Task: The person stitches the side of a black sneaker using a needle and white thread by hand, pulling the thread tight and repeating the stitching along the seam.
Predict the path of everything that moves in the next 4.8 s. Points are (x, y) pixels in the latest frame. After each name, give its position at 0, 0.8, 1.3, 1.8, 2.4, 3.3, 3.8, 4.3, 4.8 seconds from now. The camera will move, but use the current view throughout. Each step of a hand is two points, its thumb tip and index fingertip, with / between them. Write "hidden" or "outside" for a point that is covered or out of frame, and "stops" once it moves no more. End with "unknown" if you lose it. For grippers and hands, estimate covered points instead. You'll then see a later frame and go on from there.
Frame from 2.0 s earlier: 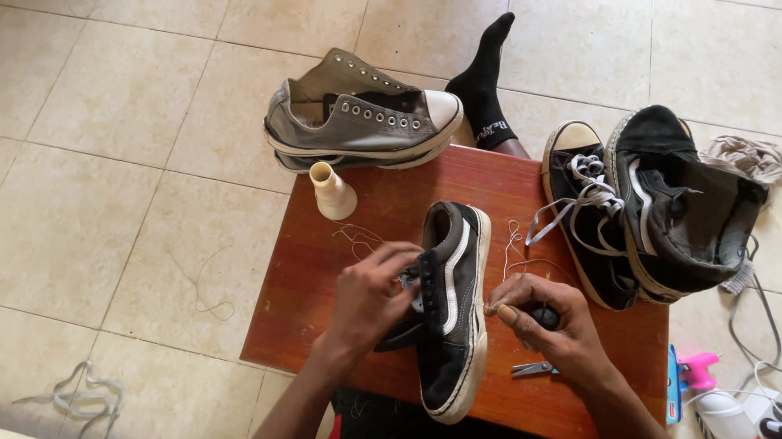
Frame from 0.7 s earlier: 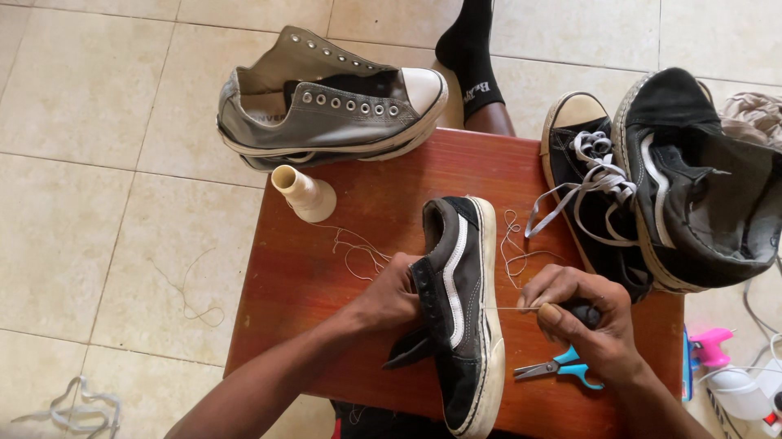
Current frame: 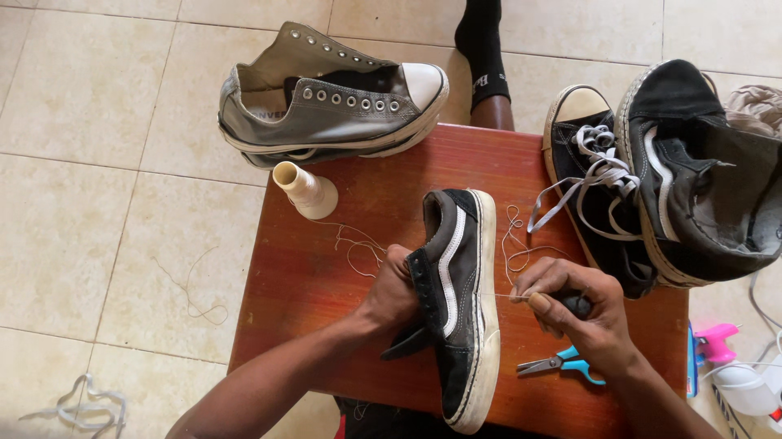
black sneaker with white stripe: (459, 307) (461, 306) (461, 306) (470, 306) (464, 308) (479, 307) stops
black-handled stitching awl: (574, 306) (535, 314) (537, 316) (532, 303) (534, 306) (537, 310) (537, 311) (530, 313) (530, 315)
white thread: (507, 295) (505, 230) (505, 230) (505, 230) (505, 230) (384, 241) (379, 239) (382, 239) (374, 236)
left hand: (449, 291)/(432, 310) (451, 286)/(430, 305) (448, 285)/(428, 303) (470, 300)/(442, 307) (466, 294)/(440, 305) (424, 324)/(438, 326) (430, 308)/(431, 303) (456, 289)/(432, 307) (461, 294)/(446, 304)
right hand: (534, 296)/(534, 308) (511, 316)/(492, 298) (514, 316)/(492, 300) (514, 311)/(516, 304) (495, 306)/(504, 297) (515, 311)/(517, 303) (511, 310)/(516, 305) (505, 308)/(511, 306) (502, 310)/(507, 303)

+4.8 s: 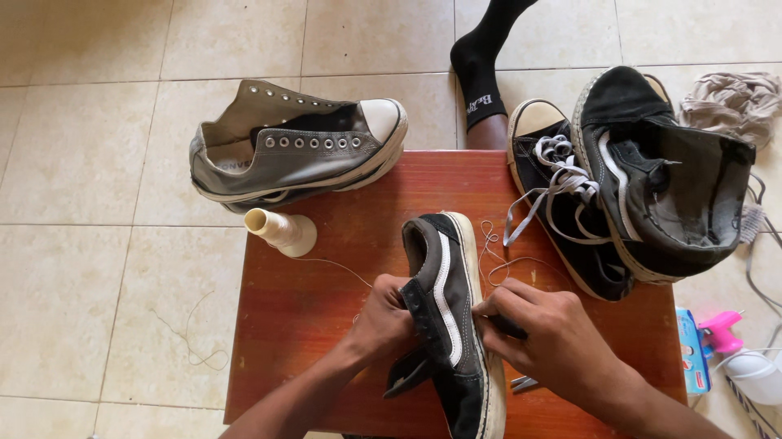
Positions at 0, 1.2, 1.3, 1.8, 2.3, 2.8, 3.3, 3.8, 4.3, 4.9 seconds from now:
black-handled stitching awl: (506, 326) (542, 314) (557, 309) (548, 322) (525, 307) (529, 310) (553, 282) (544, 293) (564, 276) (527, 303)
white thread: (342, 267) (502, 312) (512, 310) (490, 278) (488, 292) (489, 316) (495, 298) (489, 291) (485, 283) (492, 271)
left hand: (440, 312)/(425, 324) (454, 311)/(447, 307) (451, 312)/(445, 308) (436, 304)/(432, 302) (436, 301)/(424, 301) (440, 302)/(438, 296) (444, 302)/(448, 290) (444, 298)/(447, 286) (438, 293)/(436, 293) (438, 287)/(440, 287)
right hand: (479, 324)/(483, 317) (485, 320)/(542, 315) (509, 316)/(559, 308) (513, 374)/(545, 326) (485, 322)/(489, 313) (498, 329)/(509, 330) (525, 286)/(528, 298) (504, 309)/(486, 309) (542, 291)/(505, 274) (507, 279)/(493, 254)

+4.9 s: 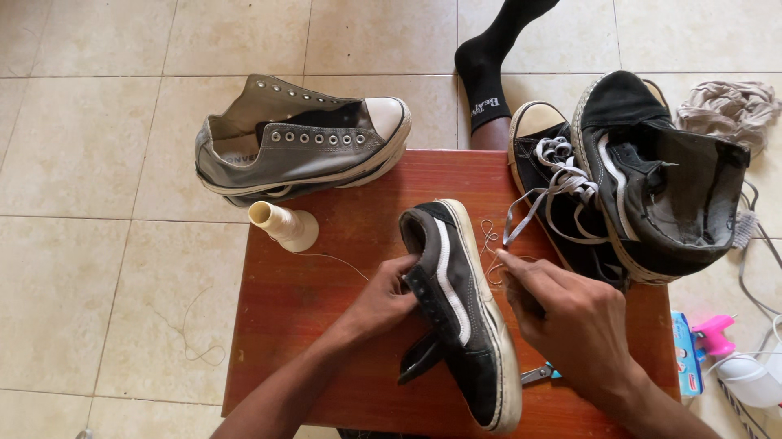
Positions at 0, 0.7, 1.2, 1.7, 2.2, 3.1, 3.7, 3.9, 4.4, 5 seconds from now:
black sneaker with white stripe: (459, 315) (460, 314) (451, 318) (442, 322) (440, 323) (435, 322) (437, 319) (440, 315) (437, 313) (432, 316)
black-handled stitching awl: (528, 300) (521, 322) (539, 302) (571, 295) (684, 279) (665, 230) (545, 264) (524, 276) (616, 284) (729, 310)
white thread: (494, 268) (497, 273) (494, 288) (499, 296) (538, 295) (522, 249) (480, 261) (478, 271) (509, 292) (563, 252)
left hand: (439, 284)/(441, 284) (442, 287)/(441, 288) (440, 287)/(438, 289) (435, 283)/(441, 270) (418, 268)/(422, 253) (396, 255)/(406, 240) (396, 258)/(409, 245) (405, 257)/(414, 244) (397, 260)/(410, 246) (391, 262)/(406, 243)
right hand: (508, 276)/(495, 251) (501, 310)/(498, 299) (512, 311)/(517, 317) (526, 298)/(548, 314) (651, 295)/(644, 296) (639, 181)/(616, 177) (504, 257)/(497, 238) (487, 272)/(478, 256) (558, 288)/(554, 291) (752, 281)/(738, 293)

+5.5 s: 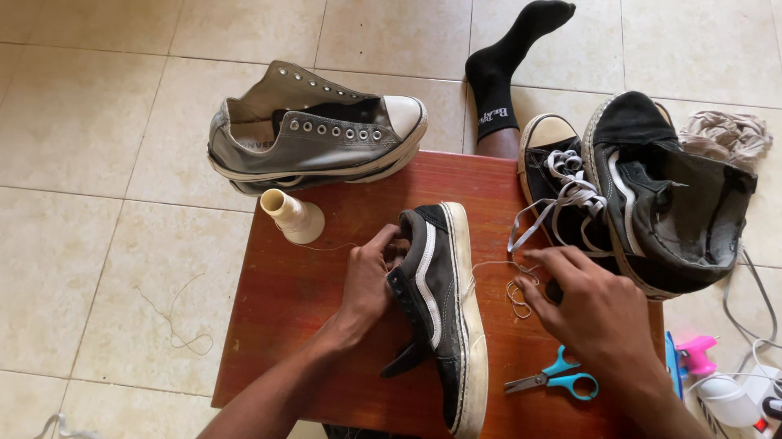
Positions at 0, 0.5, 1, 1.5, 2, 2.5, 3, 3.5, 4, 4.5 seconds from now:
black sneaker with white stripe: (442, 317) (442, 317) (452, 315) (451, 318) (459, 322) (456, 321) (457, 320) stops
black-handled stitching awl: (553, 290) (539, 284) (554, 306) (555, 306) (559, 309) (591, 302) (582, 302) (577, 295) (532, 324) (533, 324)
white thread: (513, 283) (487, 288) (497, 304) (499, 305) (501, 316) (518, 311) (514, 308) (515, 293) (511, 283) (511, 283)
left hand: (400, 259)/(413, 246) (404, 257)/(412, 242) (374, 245)/(385, 227) (405, 261)/(414, 245) (431, 315)/(444, 313) (451, 306)/(451, 288) (448, 294)/(442, 308) (440, 294)/(424, 306) (447, 298)/(434, 309) (448, 302)/(432, 310)
right hand: (520, 283)/(523, 258) (499, 283)/(503, 290) (514, 306)/(516, 316) (515, 306)/(526, 315) (521, 311)/(526, 317) (548, 309)/(566, 320) (538, 308)/(557, 320) (550, 286)/(526, 255) (508, 323)/(493, 307) (510, 323)/(494, 311)

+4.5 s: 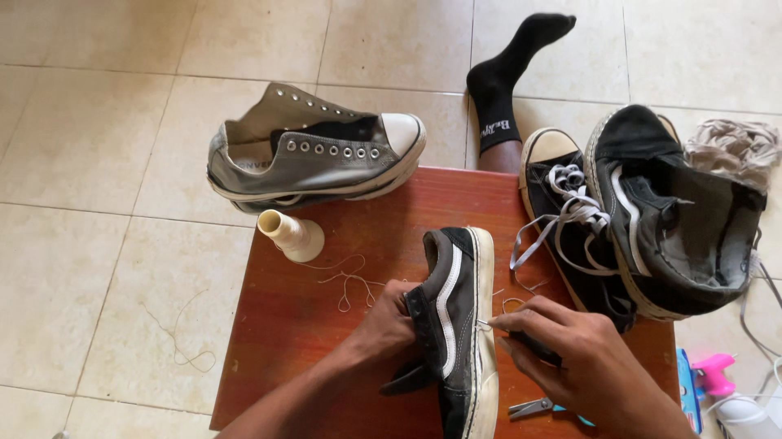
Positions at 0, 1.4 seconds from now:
left hand: (447, 320)/(430, 329) (456, 334)/(444, 334)
right hand: (509, 344)/(492, 330) (489, 319)/(488, 318)

